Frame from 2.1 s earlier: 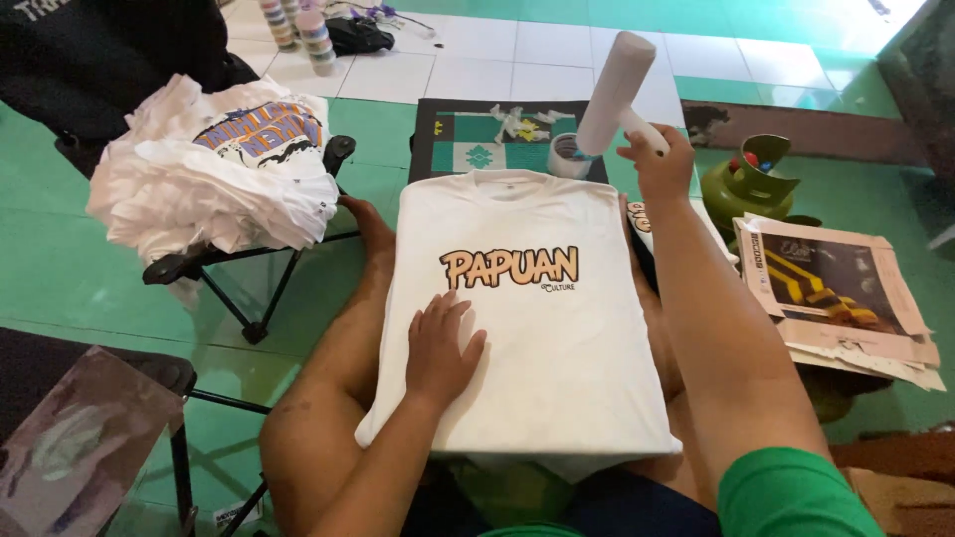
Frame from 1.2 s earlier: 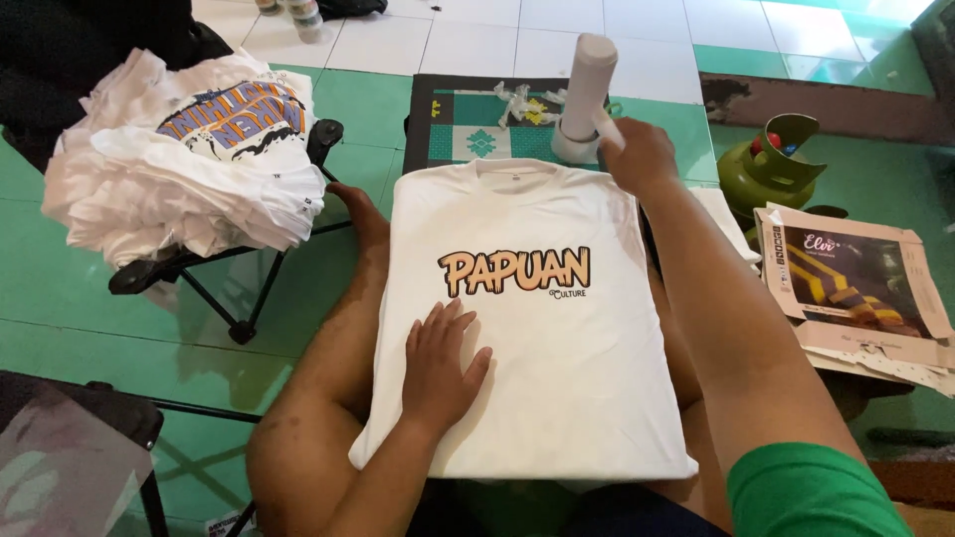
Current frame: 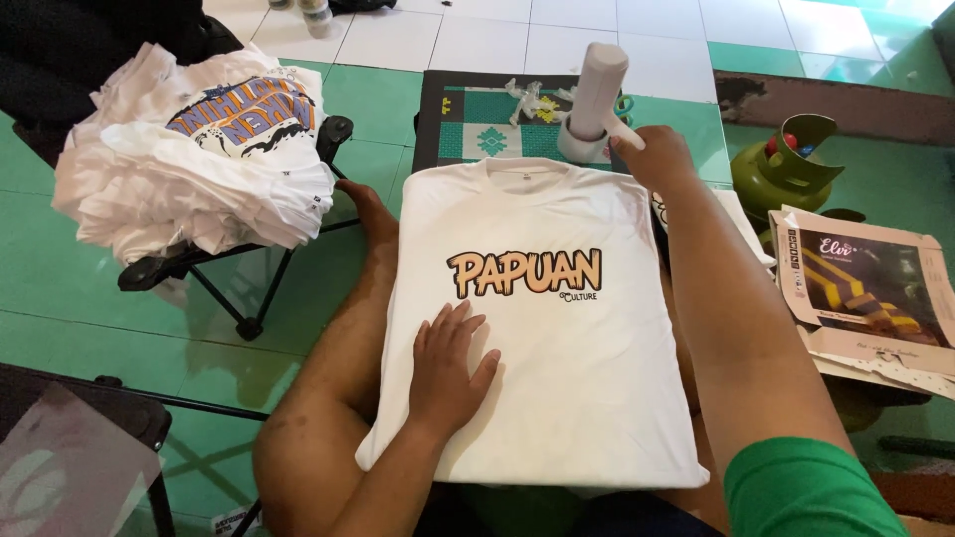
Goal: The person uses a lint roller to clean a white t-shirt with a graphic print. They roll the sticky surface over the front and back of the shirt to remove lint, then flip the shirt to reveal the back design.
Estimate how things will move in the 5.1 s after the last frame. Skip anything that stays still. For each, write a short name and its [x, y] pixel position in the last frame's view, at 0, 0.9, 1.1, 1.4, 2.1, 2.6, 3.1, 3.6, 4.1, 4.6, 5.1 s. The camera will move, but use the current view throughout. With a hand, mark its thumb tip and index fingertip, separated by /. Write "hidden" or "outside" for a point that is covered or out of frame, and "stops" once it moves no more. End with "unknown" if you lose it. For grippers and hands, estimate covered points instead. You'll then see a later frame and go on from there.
white Papuan graphic t-shirt: [531, 313] [531, 313] [531, 313] [530, 323] [483, 442] outside [498, 409] [508, 474] [531, 456] [574, 344] [527, 380]
left hand: [499, 352]/[484, 323] [498, 350]/[484, 323] [498, 351]/[484, 323] [476, 334]/[467, 315] [469, 460]/[490, 433] outside [298, 365]/[311, 334] [387, 477]/[402, 429] [399, 428]/[393, 380] [425, 287]/[370, 290] [354, 250]/[359, 243]
right hand: [615, 141]/[627, 149] [599, 176]/[604, 176] [606, 191]/[607, 156] [537, 219]/[553, 209] [498, 411]/[421, 422] outside [645, 397]/[649, 414] [671, 509]/[674, 519] [746, 436]/[697, 406] [885, 243]/[866, 215] [713, 264]/[721, 282]

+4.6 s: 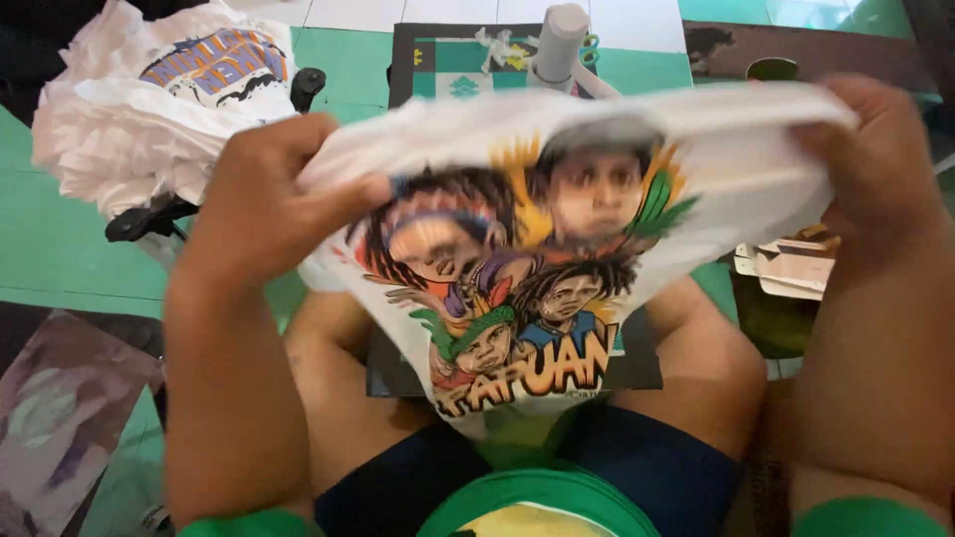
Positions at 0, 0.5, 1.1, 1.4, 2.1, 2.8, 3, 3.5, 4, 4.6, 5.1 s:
white lint roller: [563, 46] [563, 46] [563, 46] [563, 46] [563, 46] hidden hidden hidden hidden hidden [561, 81]
white Papuan graphic t-shirt: [530, 246] [499, 304] [510, 268] [505, 249] [506, 252] [503, 234] [500, 230] [507, 236] [507, 230] [498, 234] [498, 234]
left hand: [385, 183]/[336, 190] [326, 183]/[331, 179] [387, 119]/[376, 139] [390, 140]/[379, 145] [368, 107]/[361, 108] [356, 316]/[359, 322] [344, 310]/[346, 315] [360, 337]/[361, 336] [358, 335]/[364, 331] [480, 358]/[479, 324] [479, 357]/[478, 321]
right hand: [794, 131]/[784, 114] [664, 185]/[673, 204] [623, 160]/[627, 157] [627, 148]/[620, 149] [637, 129]/[634, 125] [640, 339]/[662, 344] [651, 332]/[660, 352] [649, 353]/[668, 370] [655, 342]/[664, 347] [623, 127]/[652, 93] [595, 83]/[598, 94]

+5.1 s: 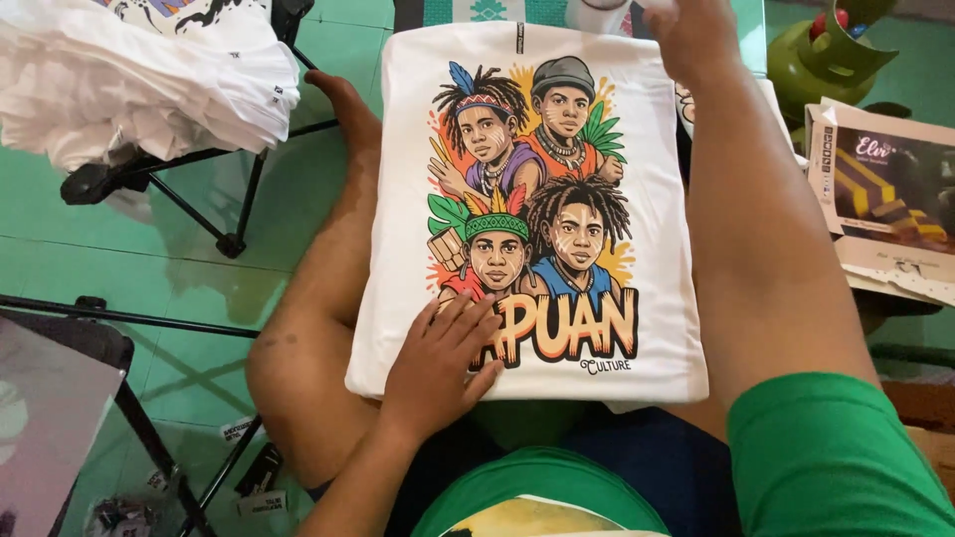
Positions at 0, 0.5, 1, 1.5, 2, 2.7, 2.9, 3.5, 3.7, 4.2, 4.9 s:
white lint roller: [613, 6] [538, 52] [460, 100] [573, 104] [640, 105] [489, 130] [571, 129] [558, 113] [455, 132] [559, 145] [525, 132]
right hand: [662, 12]/[663, 27] outside [520, 65]/[511, 94] [644, 70]/[633, 96] [725, 68]/[719, 83] [533, 95]/[528, 110] [628, 92]/[624, 103] [634, 77]/[619, 86] [498, 98]/[496, 109] [611, 113]/[607, 125] [596, 97]/[584, 109]

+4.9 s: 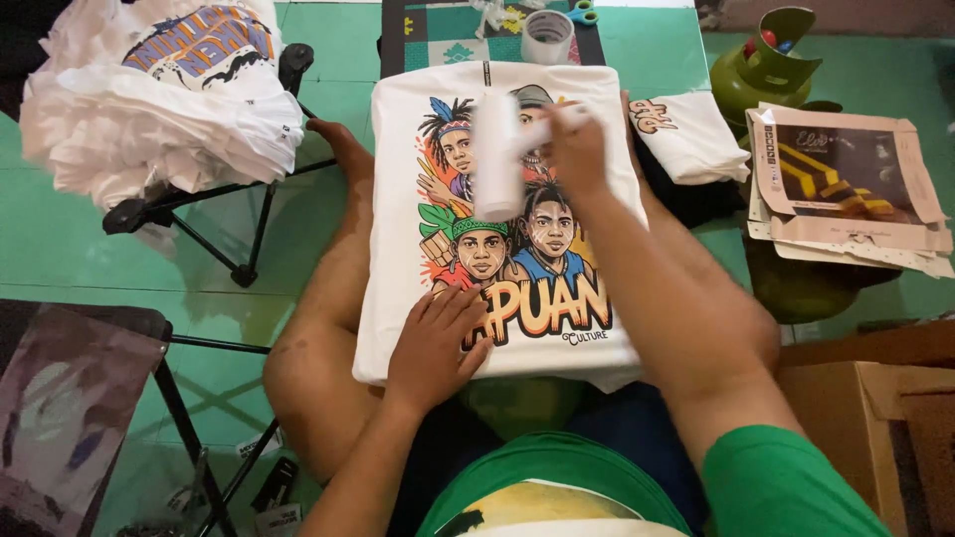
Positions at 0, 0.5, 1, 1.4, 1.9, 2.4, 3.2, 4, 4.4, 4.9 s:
white lint roller: [503, 154] [484, 186] [594, 177] [530, 173] [451, 198] [600, 181] [443, 215] [612, 200] [512, 251] [512, 251]
left hand: [489, 340]/[486, 309] [489, 343]/[485, 309] [489, 341]/[486, 309] [489, 341]/[484, 309] [479, 331]/[476, 317] [480, 329]/[478, 314] [485, 335]/[478, 325] [486, 335]/[481, 322] [461, 294]/[461, 275] [448, 239]/[449, 227]
right hand: [551, 107]/[544, 118] [511, 145]/[511, 153] [641, 139]/[637, 150] [574, 122]/[569, 135] [480, 162]/[481, 170] [652, 139]/[643, 148] [469, 178]/[471, 186] [669, 164]/[661, 172] [604, 188]/[595, 182] [589, 199]/[591, 182]

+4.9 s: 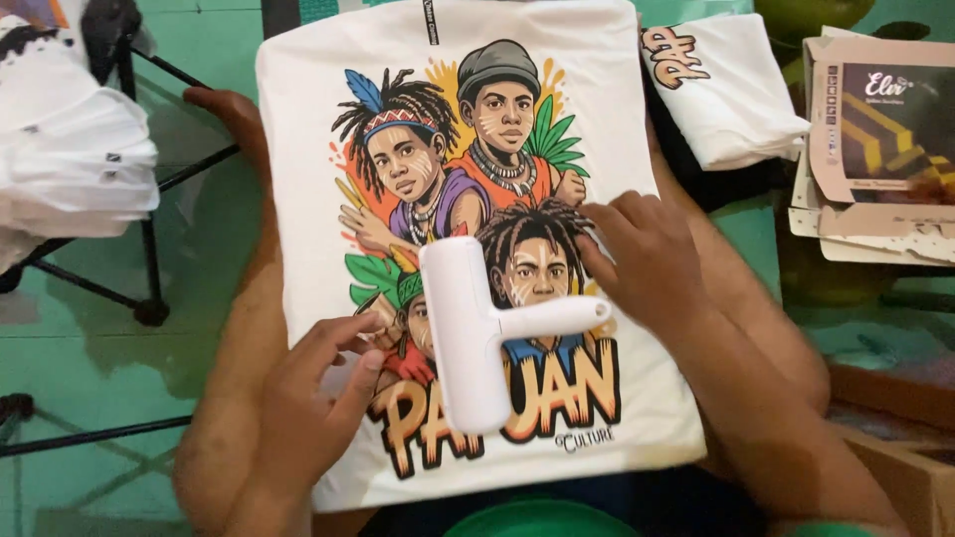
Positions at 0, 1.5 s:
left hand: [374, 353]/[378, 322] [549, 224]/[582, 137]
right hand: [582, 238]/[585, 214] [594, 237]/[573, 191]

